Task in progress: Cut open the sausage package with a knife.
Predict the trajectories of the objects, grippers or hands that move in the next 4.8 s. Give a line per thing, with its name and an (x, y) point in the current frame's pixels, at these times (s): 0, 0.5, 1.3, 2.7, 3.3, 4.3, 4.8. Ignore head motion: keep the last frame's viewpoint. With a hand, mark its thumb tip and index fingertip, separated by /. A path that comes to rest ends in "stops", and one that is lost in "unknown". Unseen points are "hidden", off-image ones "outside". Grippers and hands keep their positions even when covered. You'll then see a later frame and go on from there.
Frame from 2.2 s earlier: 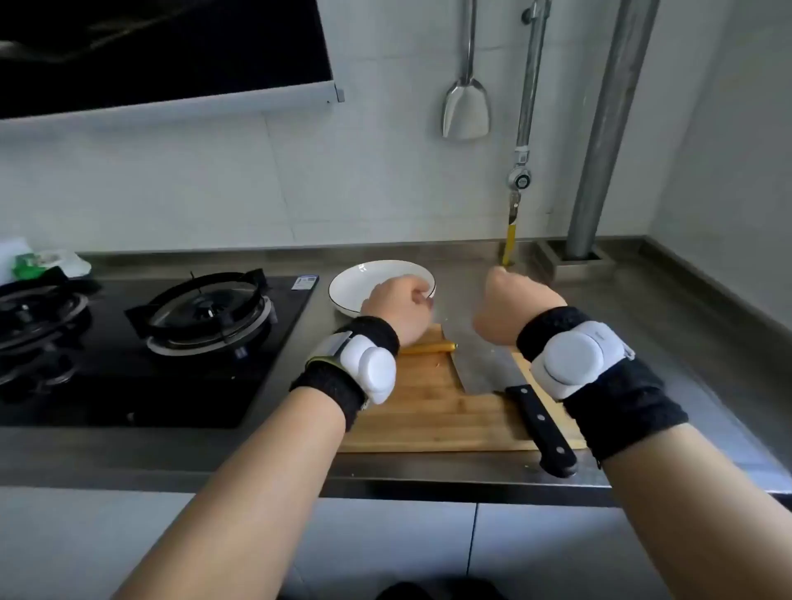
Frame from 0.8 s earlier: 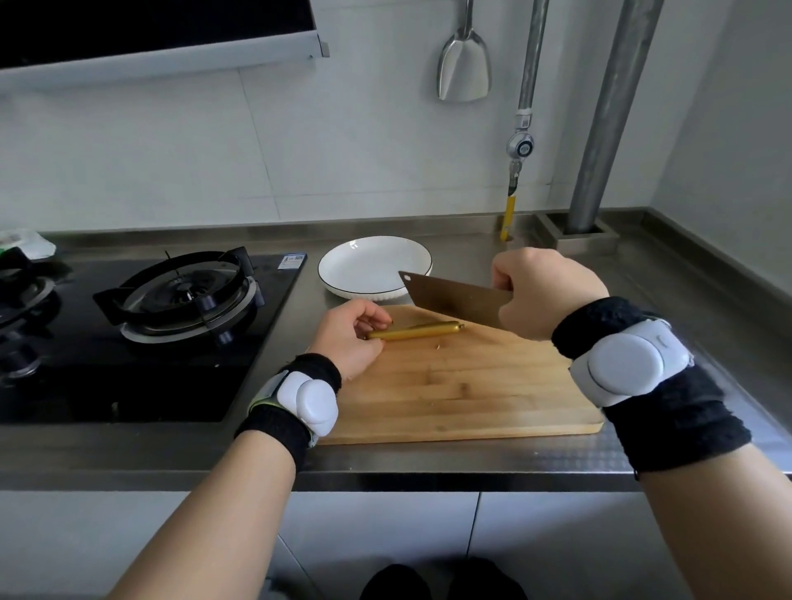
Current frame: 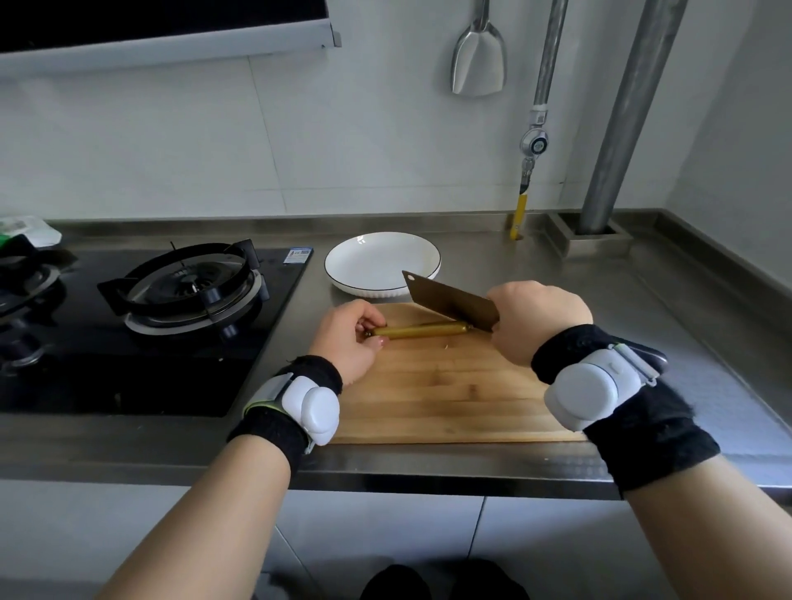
steel cleaver with black handle: (474, 309) (434, 304) (474, 327) (480, 368) stops
sausage in yellow wrapper: (418, 330) (413, 328) (397, 329) (409, 322) stops
left hand: (382, 340)/(383, 327) (382, 337)/(382, 326) (369, 347)/(380, 332) (398, 331)/(408, 322) (398, 322)/(410, 316) stops
right hand: (503, 320)/(494, 316) (467, 304)/(456, 303) (472, 328)/(471, 323) (475, 370)/(482, 366) stops

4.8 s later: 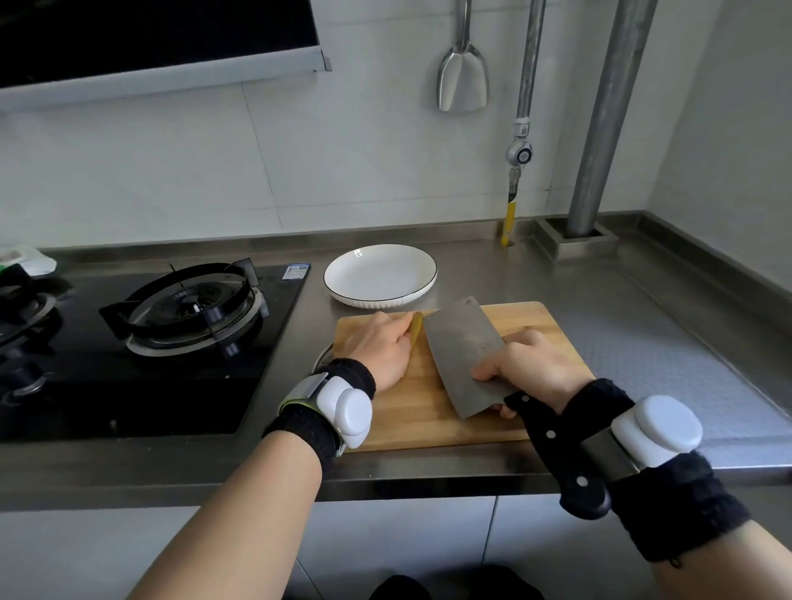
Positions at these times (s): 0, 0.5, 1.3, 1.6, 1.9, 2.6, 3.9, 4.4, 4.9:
steel cleaver with black handle: (480, 372) (478, 370) (465, 359) (468, 354) (473, 354) (482, 364) (485, 354) (483, 350) (478, 344)
sausage in yellow wrapper: (413, 332) (413, 333) (415, 336) (416, 336) (418, 336) (419, 351) stops
left hand: (404, 331)/(411, 319) (405, 330)/(414, 312) (407, 332)/(411, 326) (409, 333)/(416, 343) (412, 331)/(417, 325) (414, 327)/(426, 326) (415, 328)/(422, 316) stops
right hand: (476, 372)/(487, 363) (474, 370)/(482, 362) (465, 360)/(470, 349) (469, 359)/(472, 354) (472, 355)/(475, 358) (478, 364)/(482, 356) (486, 358)/(488, 354) (479, 355)/(485, 353) (479, 344)/(482, 353)

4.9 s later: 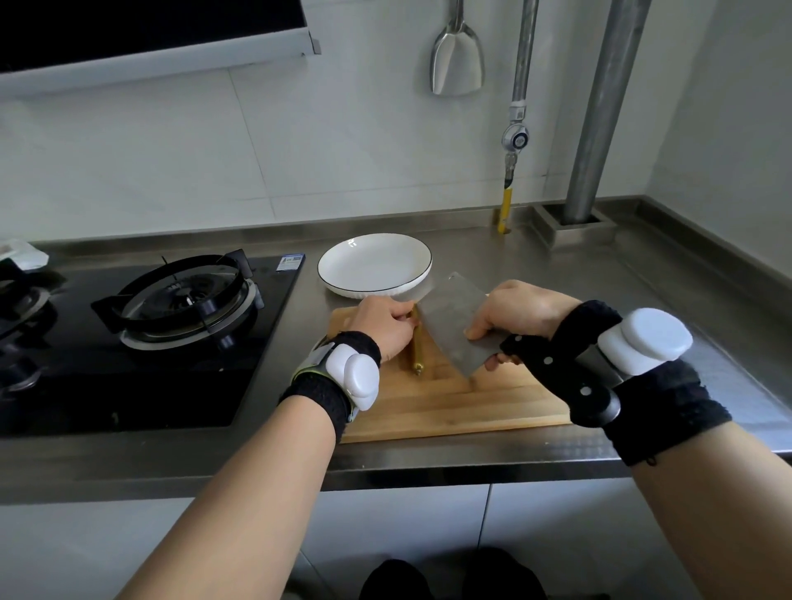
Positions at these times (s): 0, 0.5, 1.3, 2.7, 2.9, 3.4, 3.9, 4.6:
steel cleaver with black handle: (471, 334) (483, 342) (482, 355) stops
sausage in yellow wrapper: (417, 343) (415, 342) (416, 332) (407, 321) stops
left hand: (413, 318)/(421, 306) (415, 318)/(422, 308) (425, 358)/(412, 324) (387, 335)/(390, 333) stops
right hand: (472, 334)/(475, 343) (485, 341)/(484, 343) (481, 357)/(479, 358) stops

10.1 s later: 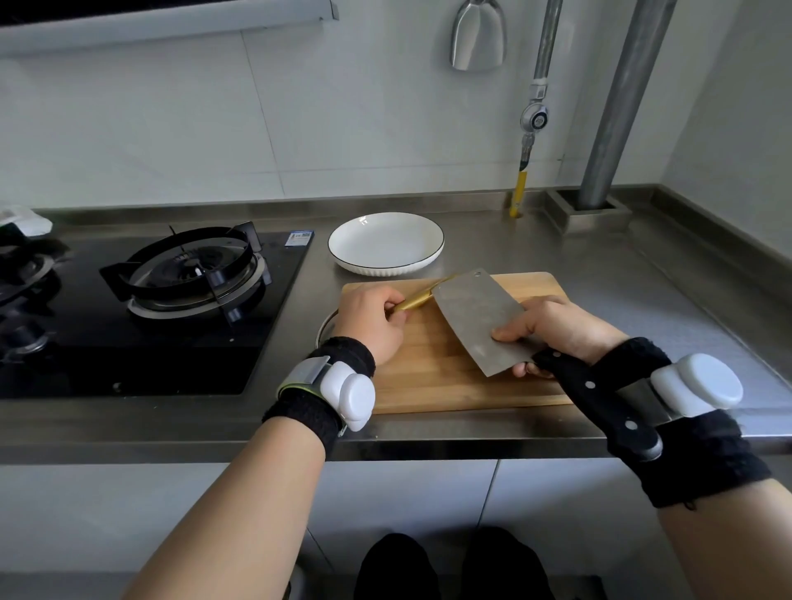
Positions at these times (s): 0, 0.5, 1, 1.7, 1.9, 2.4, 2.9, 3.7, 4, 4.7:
steel cleaver with black handle: (494, 334) (489, 337) (487, 339) (483, 341) stops
right hand: (494, 337)/(492, 335) (492, 341)/(490, 338) (488, 340)/(487, 335) (486, 343)/(486, 337) (487, 345)/(486, 342) (488, 345)/(487, 343) (485, 350)/(482, 349) (485, 349)/(483, 347) (485, 349)/(483, 348) (485, 348)/(478, 352)

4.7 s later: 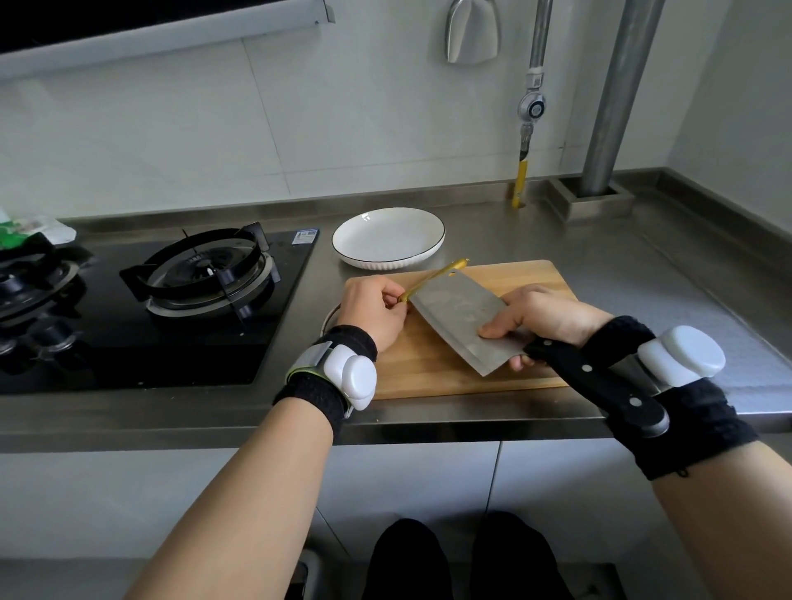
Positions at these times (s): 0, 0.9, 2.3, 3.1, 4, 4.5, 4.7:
steel cleaver with black handle: (479, 332) (483, 326) (483, 326) (527, 268) (490, 274) (472, 272) (472, 266)
sausage in yellow wrapper: (426, 281) (427, 279) (429, 277) (433, 293) (445, 299) (451, 299) (453, 298)
left hand: (400, 303)/(408, 300) (402, 296)/(405, 286) (402, 297)/(404, 291) (397, 312)/(399, 299) (463, 302)/(454, 284) (455, 300)/(452, 294) (457, 293)/(458, 289)
right hand: (482, 335)/(476, 339) (483, 328)/(479, 336) (484, 329)/(482, 338) (527, 266)/(526, 262) (510, 280)/(498, 264) (491, 288)/(482, 272) (499, 279)/(489, 262)

